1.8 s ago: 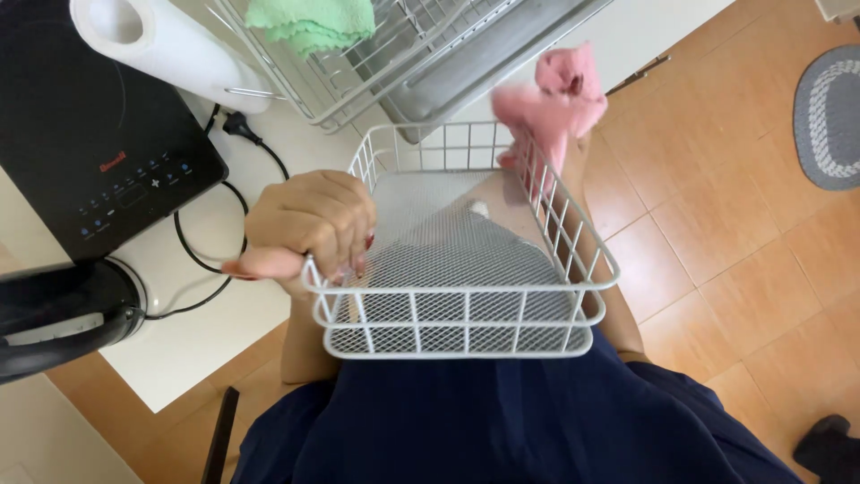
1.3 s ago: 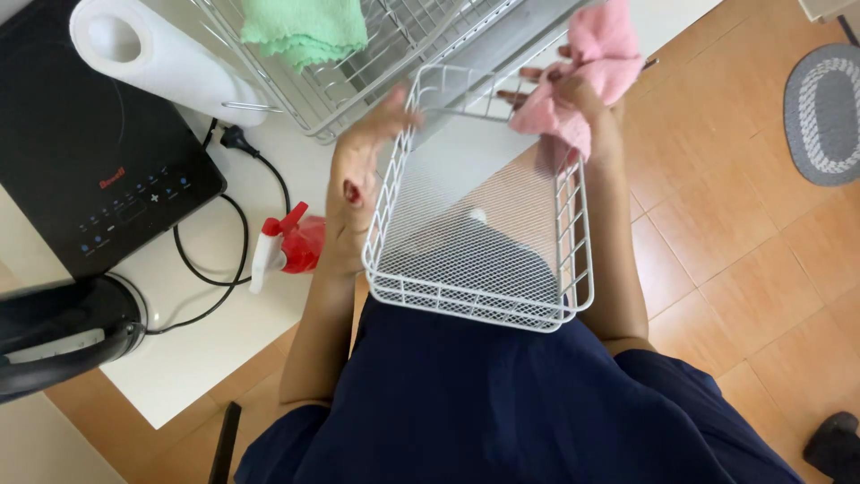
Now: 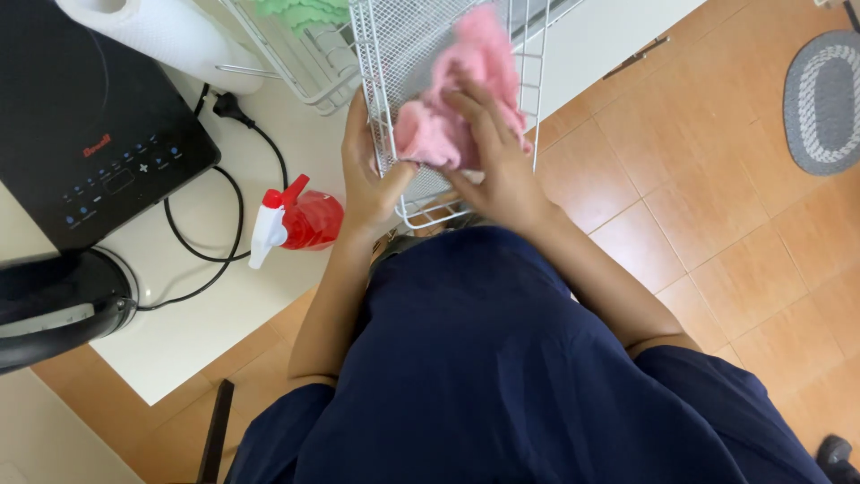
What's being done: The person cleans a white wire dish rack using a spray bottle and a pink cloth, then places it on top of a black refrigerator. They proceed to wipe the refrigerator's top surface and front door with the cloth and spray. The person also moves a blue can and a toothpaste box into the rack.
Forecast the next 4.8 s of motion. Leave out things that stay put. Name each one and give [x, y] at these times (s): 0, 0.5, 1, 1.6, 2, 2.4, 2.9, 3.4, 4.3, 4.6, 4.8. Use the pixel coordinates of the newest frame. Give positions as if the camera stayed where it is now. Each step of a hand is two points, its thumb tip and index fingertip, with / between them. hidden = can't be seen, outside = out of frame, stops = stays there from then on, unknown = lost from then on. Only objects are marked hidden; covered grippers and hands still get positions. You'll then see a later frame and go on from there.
white wire mesh basket: [443, 67] [447, 58] [444, 56] [477, 63] [478, 66] [463, 62] [447, 72] [355, 93] [516, 124] [623, 143] [688, 164]
pink cloth: [460, 97] [441, 131] [440, 126] [448, 151] [482, 72] [474, 98] [471, 118] [626, 99] [484, 111] stops
left hand: [409, 161]/[372, 78] [422, 168]/[386, 86] [422, 164]/[379, 77] [428, 184]/[415, 95] [441, 186]/[423, 97] [454, 182]/[421, 104] [449, 158]/[392, 67] [377, 184]/[282, 98] [463, 204]/[434, 108] [542, 209]/[545, 130] [602, 212]/[620, 144]
right hand: [442, 161]/[443, 93] [459, 169]/[448, 127] [451, 156]/[449, 106] [451, 189]/[448, 162] [499, 117]/[498, 67] [491, 119]/[496, 80] [475, 133]/[482, 103] [638, 123]/[619, 93] [638, 169]/[573, 140] [697, 249]/[657, 187] [723, 265]/[710, 217]

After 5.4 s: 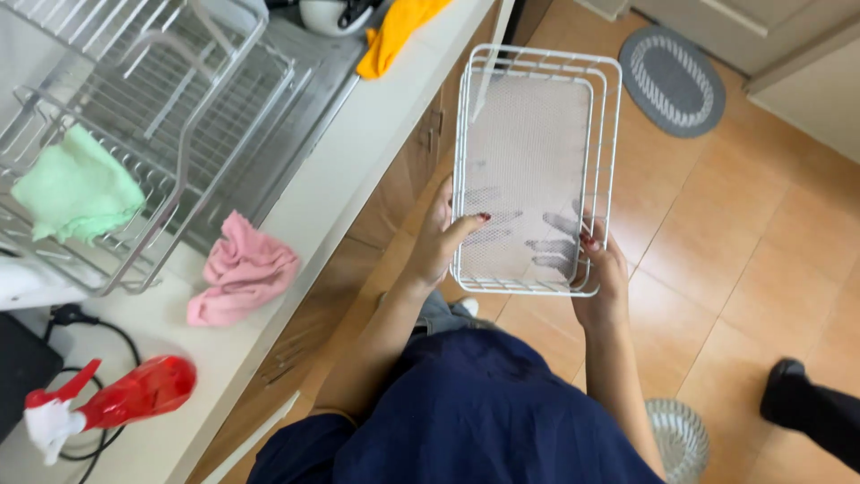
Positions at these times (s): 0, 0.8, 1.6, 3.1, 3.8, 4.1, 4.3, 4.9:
white wire mesh basket: [531, 175] outside outside outside outside stops
left hand: [478, 218]/[473, 168] outside outside outside outside outside outside outside
right hand: [591, 243]/[581, 213] outside outside outside outside outside outside outside

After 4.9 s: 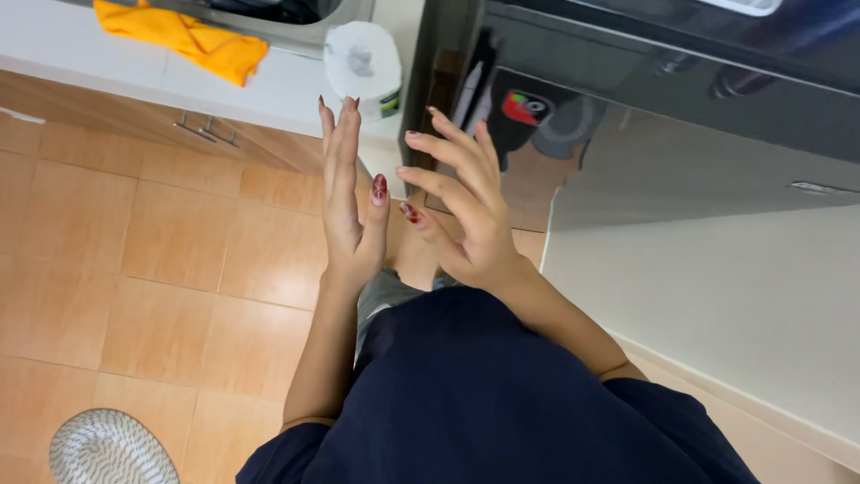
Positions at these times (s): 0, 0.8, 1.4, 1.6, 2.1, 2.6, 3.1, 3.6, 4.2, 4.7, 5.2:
pink cloth: hidden hidden outside outside outside [54, 33] [81, 72] [270, 233] [377, 336] [513, 287] [621, 296]
red spray bottle with white trigger head: hidden hidden hidden hidden outside outside outside outside [100, 318] [424, 284] [621, 313]
left hand: [382, 180]/[349, 113] [26, 194]/outside outside outside outside outside outside outside [98, 342]/[133, 351] [447, 305]/[467, 312] [644, 313]/[658, 317]
right hand: [408, 206]/[403, 169] [16, 153]/[14, 148] outside outside outside outside outside [100, 249]/[132, 206] [235, 402]/[285, 371] [509, 331]/[548, 314] outside

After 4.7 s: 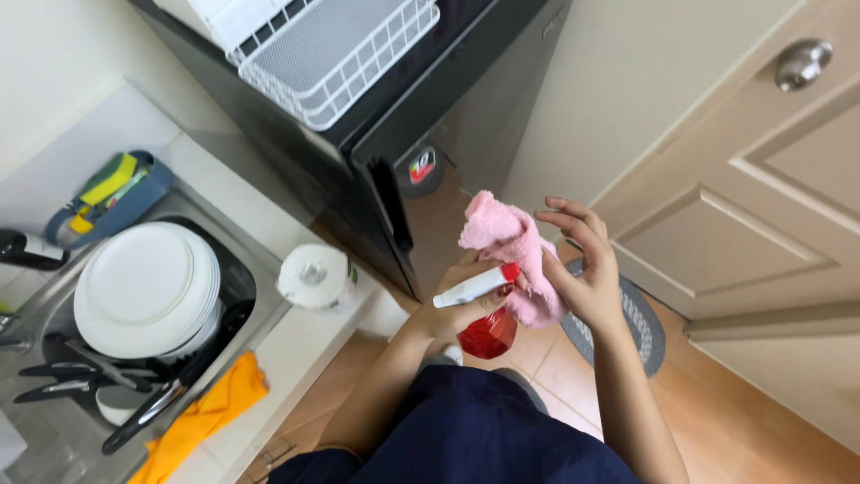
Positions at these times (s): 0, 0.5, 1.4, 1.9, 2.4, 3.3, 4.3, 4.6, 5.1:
pink cloth: [513, 253] [549, 173] [511, 191] [509, 141] [522, 151] [516, 170] [516, 175] [525, 168] [523, 130]
red spray bottle with white trigger head: [484, 312] [558, 169] [572, 129] [595, 64] [612, 82] [592, 124] [593, 110] [599, 103] [605, 59]
left hand: [508, 297]/[519, 284] [563, 153]/[570, 145] [568, 142]/[509, 111] [602, 75]/[578, 66] [615, 75]/[585, 84] [594, 119]/[571, 121] [597, 108]/[576, 111] [604, 107]/[582, 98] [611, 63]/[589, 53]
right hand: [546, 255]/[541, 220] outside outside unknown

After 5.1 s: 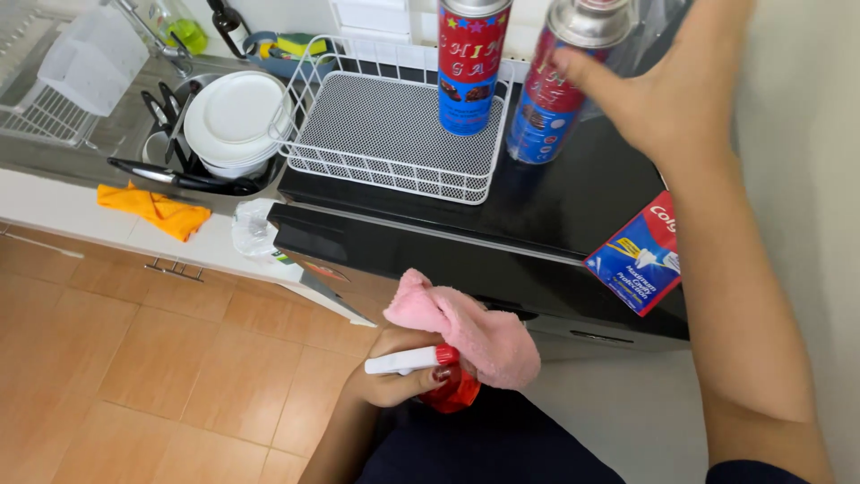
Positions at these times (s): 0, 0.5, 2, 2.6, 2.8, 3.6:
pink cloth: [464, 329] [480, 312] [475, 284] [485, 286] [498, 292] [530, 308]
red spray bottle with white trigger head: [441, 378] [455, 381] [448, 348] [455, 343] [465, 348] [499, 348]
blue and red gas can in clear plastic wrap: [558, 83] [573, 74] [473, 88] [468, 100] [476, 99] [476, 99]
narrow blue toothpaste sachet: [658, 147] [658, 147] [658, 147] [658, 147] [658, 147] [706, 156]
left hand: [441, 386]/[458, 358] [457, 383]/[472, 352] [448, 331]/[460, 304] [454, 331]/[470, 310] [464, 337]/[481, 317] [486, 340]/[510, 316]
right hand: [581, 76]/outside [535, 119]/outside [451, 119]/[494, 41] [494, 141]/[535, 46] [610, 122]/[617, 73] [711, 167]/[705, 142]

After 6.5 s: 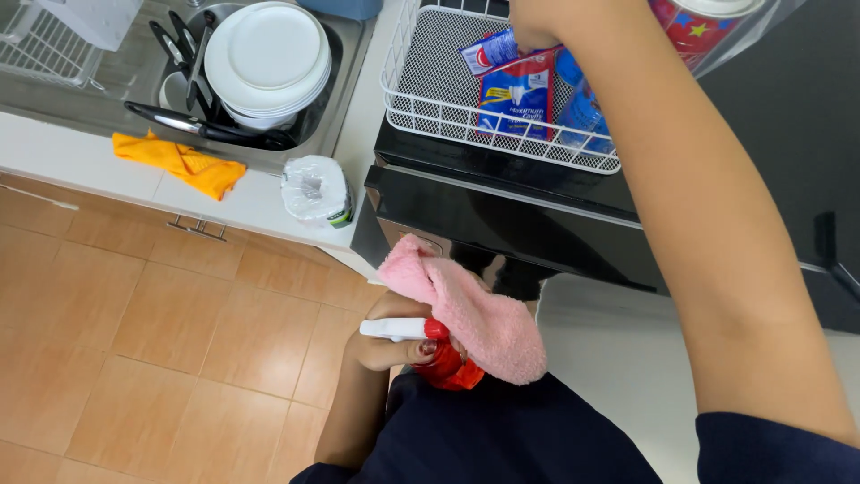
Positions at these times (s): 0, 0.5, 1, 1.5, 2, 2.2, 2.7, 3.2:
pink cloth: [468, 309] [467, 315] [468, 312] [480, 313] [584, 290] [661, 292] outside outside
red spray bottle with white trigger head: [437, 354] [437, 358] [440, 356] [451, 359] [555, 365] [637, 386] outside outside
narrow blue toothpaste sachet: [494, 51] [516, 80] [537, 108] [570, 115] stops
left hand: [430, 357]/[449, 340] [425, 361]/[439, 344] [429, 357]/[448, 343] [442, 364]/[457, 344] [548, 364]/[557, 338] [647, 380]/[643, 347] outside outside

